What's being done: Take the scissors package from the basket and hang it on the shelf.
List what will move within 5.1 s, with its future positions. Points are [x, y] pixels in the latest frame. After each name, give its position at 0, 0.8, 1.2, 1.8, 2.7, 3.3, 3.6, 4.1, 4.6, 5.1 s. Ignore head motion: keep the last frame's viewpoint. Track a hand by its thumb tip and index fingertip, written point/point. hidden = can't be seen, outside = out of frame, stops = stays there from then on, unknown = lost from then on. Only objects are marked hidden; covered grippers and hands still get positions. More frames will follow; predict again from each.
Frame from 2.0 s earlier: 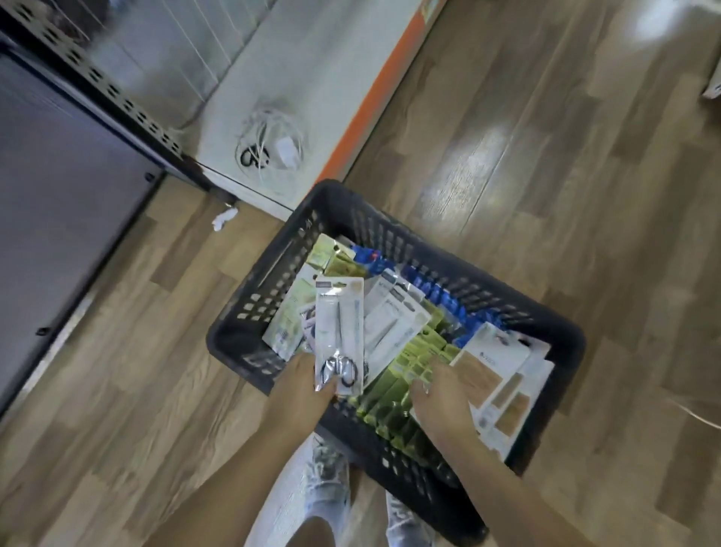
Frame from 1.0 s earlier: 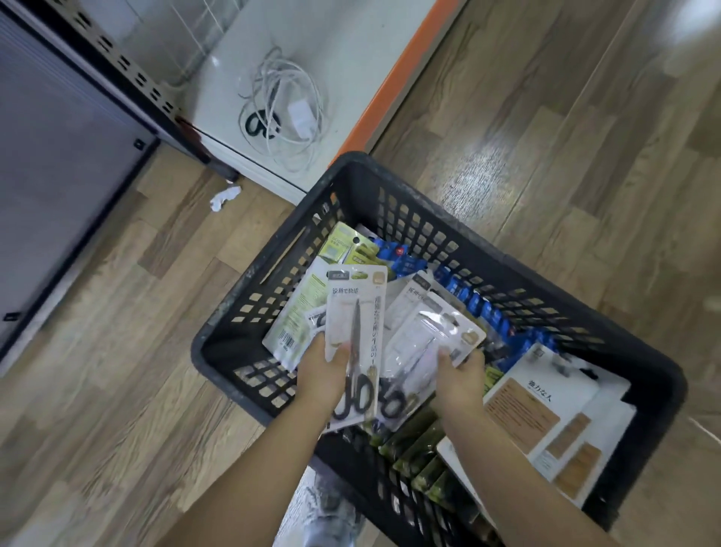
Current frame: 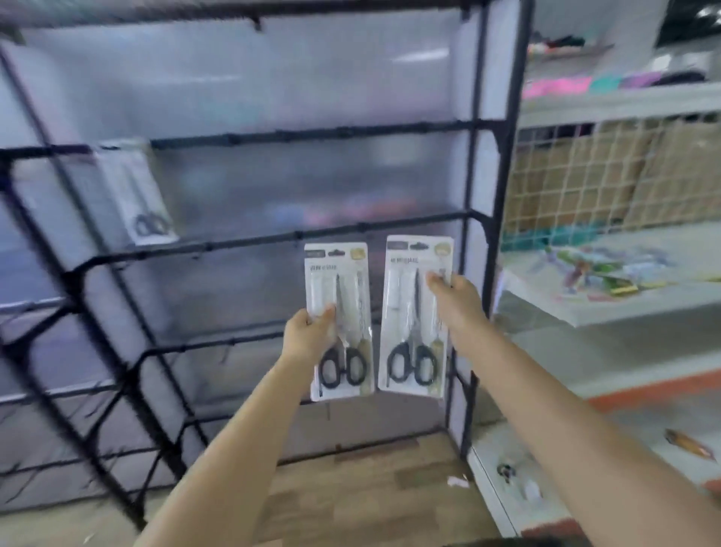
packaged black-handled scissors: [339, 320] outside [25, 271] [42, 253] [99, 236] [105, 197] [115, 202] [124, 190] [99, 190] hidden
packaged black-handled scissors: [415, 316] [142, 311] [125, 227] [128, 202] [112, 173] hidden hidden hidden hidden hidden
left hand: [329, 303]/[324, 324] outside [21, 253]/[20, 274] [31, 235]/[35, 251] [94, 223]/[96, 234] [100, 211]/[101, 221] [106, 211]/[107, 221] [119, 207]/[119, 216] [149, 209]/[148, 208] [353, 363]/[356, 344]
right hand: [432, 270]/[429, 274] [135, 268]/[144, 272] [116, 187]/[119, 190] [127, 168]/[129, 170] [106, 187]/[113, 187] [100, 142]/[101, 134] [116, 145]/[117, 138] [130, 151]/[127, 137] [164, 204]/[174, 180] [377, 382]/[398, 357]

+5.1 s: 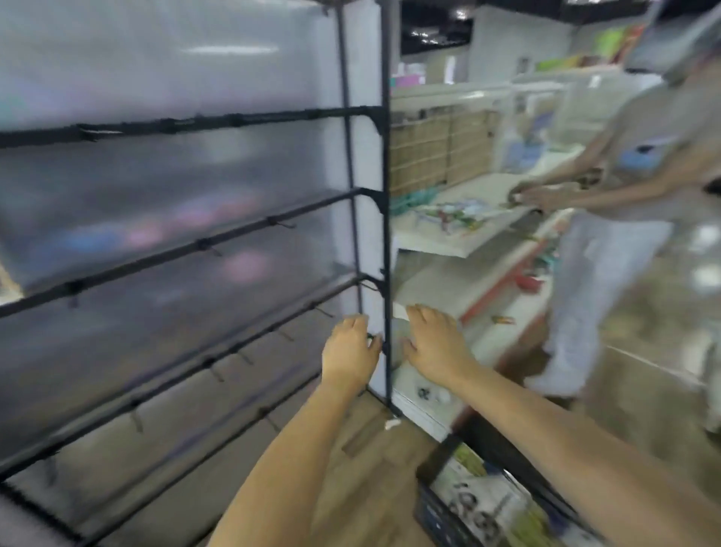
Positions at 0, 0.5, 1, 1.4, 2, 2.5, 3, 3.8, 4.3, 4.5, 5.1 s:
packaged black-handled scissors: hidden [503, 507] [503, 507] [503, 507] [504, 508] [498, 510] [492, 511] [487, 488] [477, 371] [466, 313] [265, 278]
packaged black-handled scissors: hidden hidden [480, 496] [480, 496] [480, 496] [480, 497] [475, 502] [465, 473] [447, 372] [422, 321] [164, 344]
left hand: [375, 330]/[362, 317] [563, 429]/[545, 412] [554, 526]/[547, 535] [503, 508]/[495, 506] [488, 496]/[481, 488] [489, 497]/[485, 501] [480, 494]/[483, 502] [466, 463]/[467, 473] [445, 361]/[445, 372] [417, 310]/[418, 326] [138, 329]/[127, 389]
right hand: [403, 336]/[406, 311] [616, 440]/[618, 428] outside [568, 535]/[574, 530] [505, 503]/[524, 511] [497, 500]/[520, 506] [490, 502]/[511, 506] [495, 478]/[493, 483] [481, 355]/[478, 358] [471, 292]/[470, 298] [279, 232]/[272, 247]

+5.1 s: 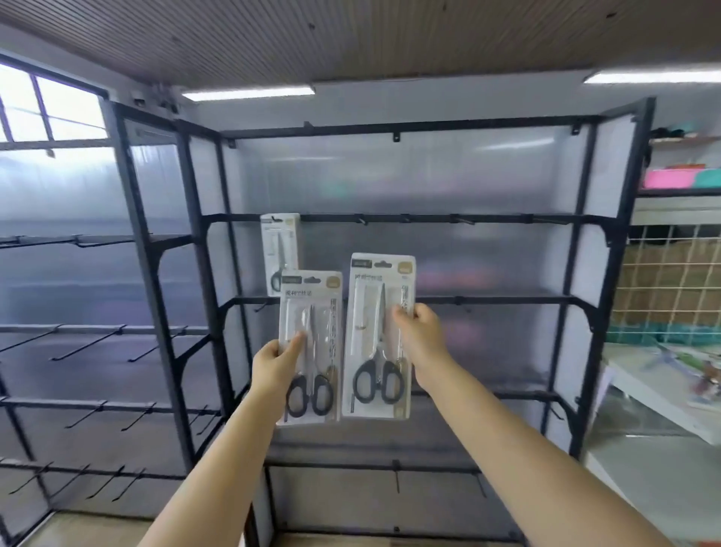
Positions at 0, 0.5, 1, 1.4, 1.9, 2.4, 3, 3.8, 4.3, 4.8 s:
packaged black-handled scissors: [379, 336] [286, 349] [276, 292] [279, 263] [279, 260] [279, 254] [271, 230] hidden hidden hidden
packaged black-handled scissors: [310, 346] [216, 348] [219, 309] [222, 287] [222, 287] [235, 286] [259, 280] [271, 258] [275, 258] [275, 253]
left hand: [303, 332]/[281, 358] [216, 336]/[199, 355] [220, 301]/[204, 317] [220, 278]/[204, 293] [218, 279]/[207, 293] [232, 279]/[223, 292] [254, 272]/[248, 285] [263, 270]/[261, 276] [266, 269]/[265, 274] [265, 265]/[257, 268]
right hand: [398, 309]/[392, 317] [298, 326]/[296, 332] [284, 274]/[285, 279] [286, 245]/[287, 248] [288, 241]/[293, 242] [289, 245]/[295, 251] [274, 241]/[277, 241] [280, 213]/[282, 214] [284, 217]/[286, 218] [290, 220]/[293, 221]

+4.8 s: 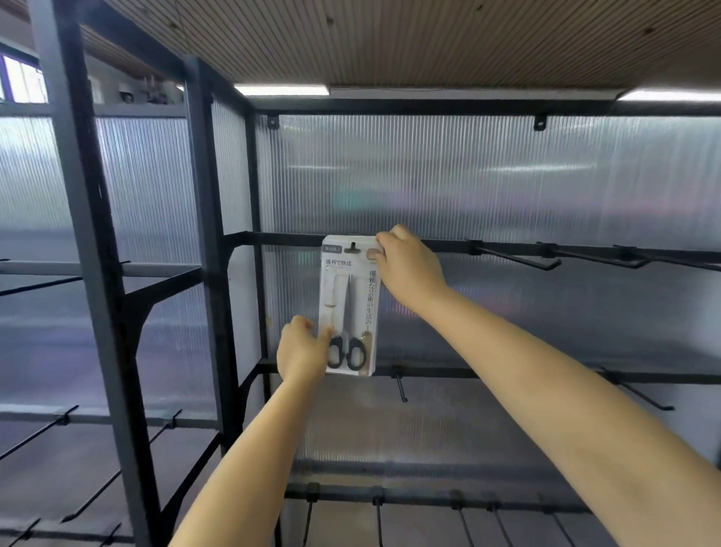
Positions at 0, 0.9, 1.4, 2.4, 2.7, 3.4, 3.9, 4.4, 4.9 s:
left hand: [327, 323]/[310, 324] outside unknown
right hand: [381, 249]/[383, 250] outside unknown

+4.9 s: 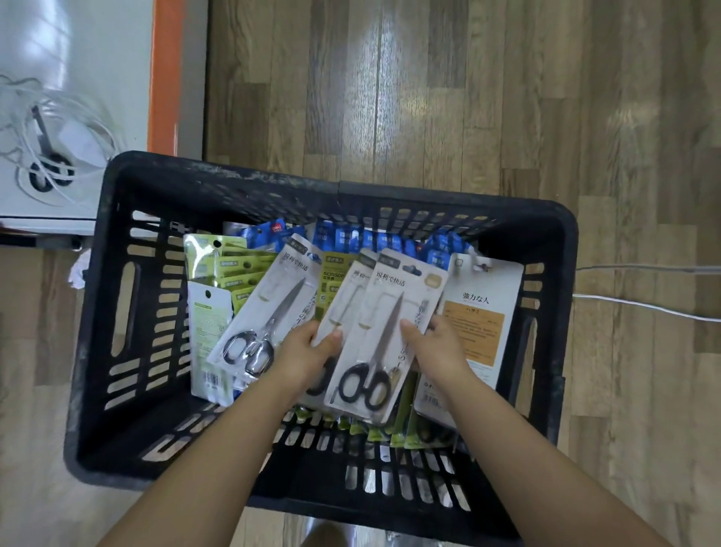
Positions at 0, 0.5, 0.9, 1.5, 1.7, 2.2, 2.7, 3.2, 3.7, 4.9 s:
packaged black-handled scissors: [341, 321] [211, 354] hidden hidden hidden hidden hidden hidden hidden hidden
packaged black-handled scissors: [385, 336] [336, 346] hidden hidden hidden hidden hidden hidden hidden hidden
left hand: [339, 328]/[339, 329] [180, 349]/[195, 348] unknown
right hand: [400, 320]/[405, 317] [354, 291]/[379, 282] unknown

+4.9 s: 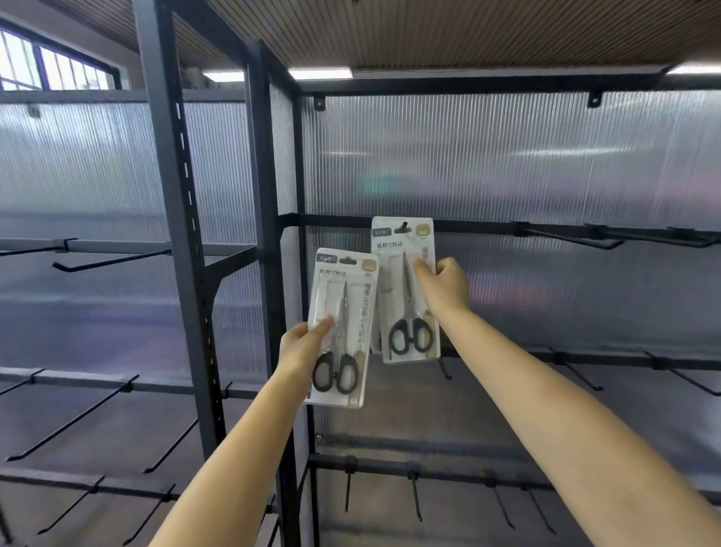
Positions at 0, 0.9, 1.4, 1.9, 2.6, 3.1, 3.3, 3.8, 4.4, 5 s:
packaged black-handled scissors: [341, 328] [404, 320] [406, 293] [401, 289] [399, 290] [399, 290] [399, 290] hidden hidden hidden
packaged black-handled scissors: [406, 290] [404, 230] hidden hidden hidden hidden hidden hidden hidden hidden
left hand: [332, 314]/[333, 325] [382, 333]/[377, 345] [381, 318]/[374, 324] [379, 315]/[371, 320] [373, 315]/[363, 300] [520, 446]/[503, 427] [704, 537]/[666, 493] unknown
right hand: [418, 254]/[429, 273] [421, 243]/[422, 246] [427, 215]/[427, 218] [422, 222]/[425, 220] [432, 263]/[434, 230] [567, 470]/[574, 430] outside unknown

